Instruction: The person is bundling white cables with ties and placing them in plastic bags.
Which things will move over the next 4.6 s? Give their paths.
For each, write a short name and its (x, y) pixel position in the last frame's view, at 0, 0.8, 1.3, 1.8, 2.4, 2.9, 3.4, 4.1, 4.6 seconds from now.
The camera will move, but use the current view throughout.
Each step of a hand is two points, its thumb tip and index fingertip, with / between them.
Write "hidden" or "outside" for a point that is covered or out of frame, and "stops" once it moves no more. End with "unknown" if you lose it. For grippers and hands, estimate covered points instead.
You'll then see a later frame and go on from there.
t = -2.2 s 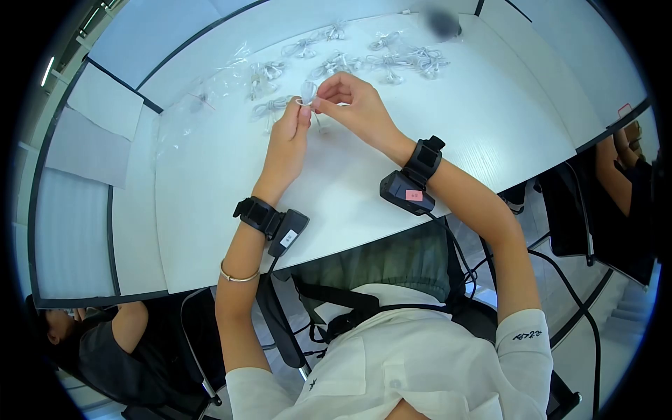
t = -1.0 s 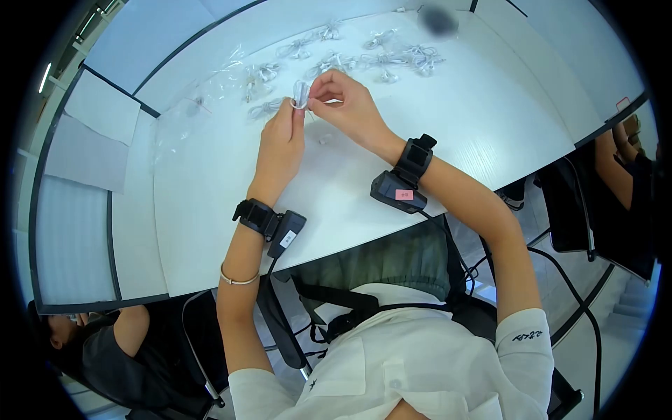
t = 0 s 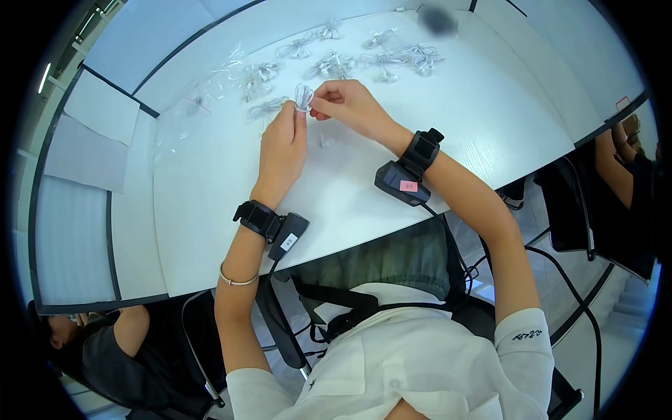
left hand: (301, 111)/(297, 119) (295, 109)/(299, 111) (298, 107)/(302, 116) (296, 109)/(297, 121) (305, 116)/(300, 120) (298, 108)/(295, 118) (308, 117)/(302, 120) (296, 107)/(299, 128) (289, 105)/(287, 118)
right hand: (312, 103)/(310, 107) (308, 108)/(308, 102) (310, 103)/(319, 95) (313, 98)/(317, 86) (316, 99)/(314, 106) (314, 110)/(315, 105) (318, 97)/(319, 96) (329, 92)/(328, 105) (304, 121)/(306, 124)

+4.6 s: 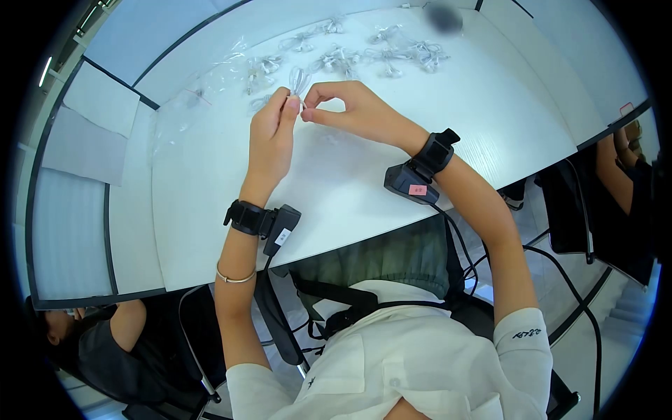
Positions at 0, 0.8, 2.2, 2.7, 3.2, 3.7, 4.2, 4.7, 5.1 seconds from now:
white coiled cable: (296, 93) (291, 92) (304, 96) (306, 104) stops
left hand: (293, 97)/(291, 111) (291, 95)/(291, 114) (292, 91)/(315, 115) (294, 92)/(307, 108) (304, 96)/(315, 105) (294, 93)/(311, 97) (294, 94)/(305, 95) (296, 98)/(311, 104) (298, 100)/(308, 103)
right hand: (308, 114)/(310, 117) (308, 104)/(306, 114) (315, 100)/(314, 99) (315, 103)/(317, 105) (315, 101)/(322, 104) (319, 97)/(323, 95) (319, 96)/(323, 94) (316, 104)/(316, 98) (319, 101)/(318, 98)

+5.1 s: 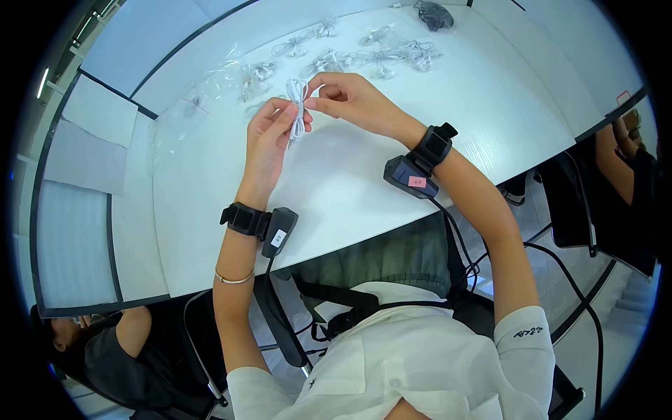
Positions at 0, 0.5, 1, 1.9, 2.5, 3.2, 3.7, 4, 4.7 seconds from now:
white coiled cable: (298, 107) (295, 108) (297, 104) (299, 100) (309, 114) (290, 99) (283, 96) stops
left hand: (290, 105)/(300, 108) (287, 109)/(290, 105) (292, 107)/(296, 107) (295, 104)/(297, 105) (310, 118)/(307, 119) (284, 104)/(286, 106) (276, 99)/(281, 99) (281, 99)/(284, 98) (283, 104)/(281, 101)
right hand: (310, 106)/(310, 103) (308, 106)/(319, 108) (310, 104)/(318, 107) (312, 104)/(319, 102) (324, 107)/(331, 104) (325, 102)/(327, 106) (322, 101)/(324, 109) (319, 91)/(319, 92) (303, 105)/(303, 122)

